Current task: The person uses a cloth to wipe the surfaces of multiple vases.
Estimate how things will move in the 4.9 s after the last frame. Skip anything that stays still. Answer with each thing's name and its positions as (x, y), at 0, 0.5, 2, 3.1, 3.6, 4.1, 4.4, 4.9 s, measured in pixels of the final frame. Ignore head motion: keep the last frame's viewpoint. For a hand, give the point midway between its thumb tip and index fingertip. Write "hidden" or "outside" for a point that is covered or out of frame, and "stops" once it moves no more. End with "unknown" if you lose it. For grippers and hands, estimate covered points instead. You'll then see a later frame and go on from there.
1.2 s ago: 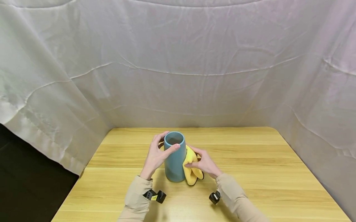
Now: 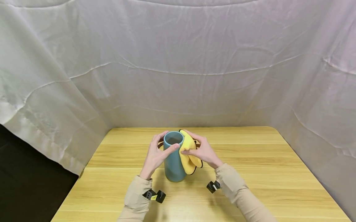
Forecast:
yellow cloth with black trim: (190, 153) (190, 157) (190, 158) (191, 165) stops
right hand: (183, 141) (184, 145) (184, 146) (185, 153) stops

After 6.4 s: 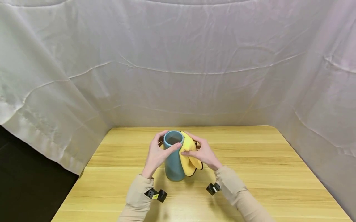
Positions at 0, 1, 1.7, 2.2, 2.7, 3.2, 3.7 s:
yellow cloth with black trim: (190, 155) (191, 162) (191, 165) (190, 156) (190, 155) (192, 165) (192, 165)
right hand: (183, 143) (185, 151) (185, 153) (184, 145) (183, 143) (185, 153) (185, 154)

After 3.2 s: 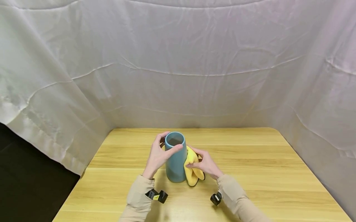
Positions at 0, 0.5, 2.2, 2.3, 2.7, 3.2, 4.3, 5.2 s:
yellow cloth with black trim: (193, 166) (193, 167) (193, 167) (193, 167) (193, 167) (191, 156) (193, 166) (192, 161)
right hand: (187, 155) (186, 155) (186, 156) (186, 156) (187, 155) (184, 144) (186, 154) (186, 149)

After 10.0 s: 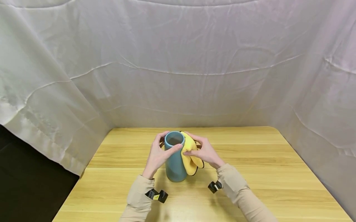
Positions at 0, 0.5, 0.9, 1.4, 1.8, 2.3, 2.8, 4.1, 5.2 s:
yellow cloth with black trim: (191, 154) (192, 162) (192, 165) (193, 166) (193, 166) (193, 166) (193, 166) (190, 155) (192, 167)
right hand: (184, 142) (185, 150) (186, 154) (186, 154) (186, 155) (186, 155) (186, 155) (183, 143) (186, 155)

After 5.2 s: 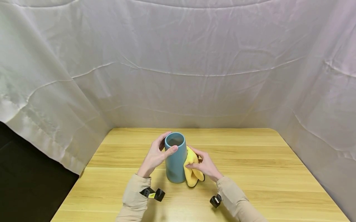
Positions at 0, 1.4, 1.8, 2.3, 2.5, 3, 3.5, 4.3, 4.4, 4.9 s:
yellow cloth with black trim: (192, 167) (192, 162) (193, 167) (192, 165) (191, 160) (191, 156) (192, 164) (192, 163) (192, 160) (191, 156)
right hand: (187, 155) (186, 150) (186, 155) (186, 153) (185, 148) (185, 143) (186, 151) (186, 151) (186, 148) (185, 143)

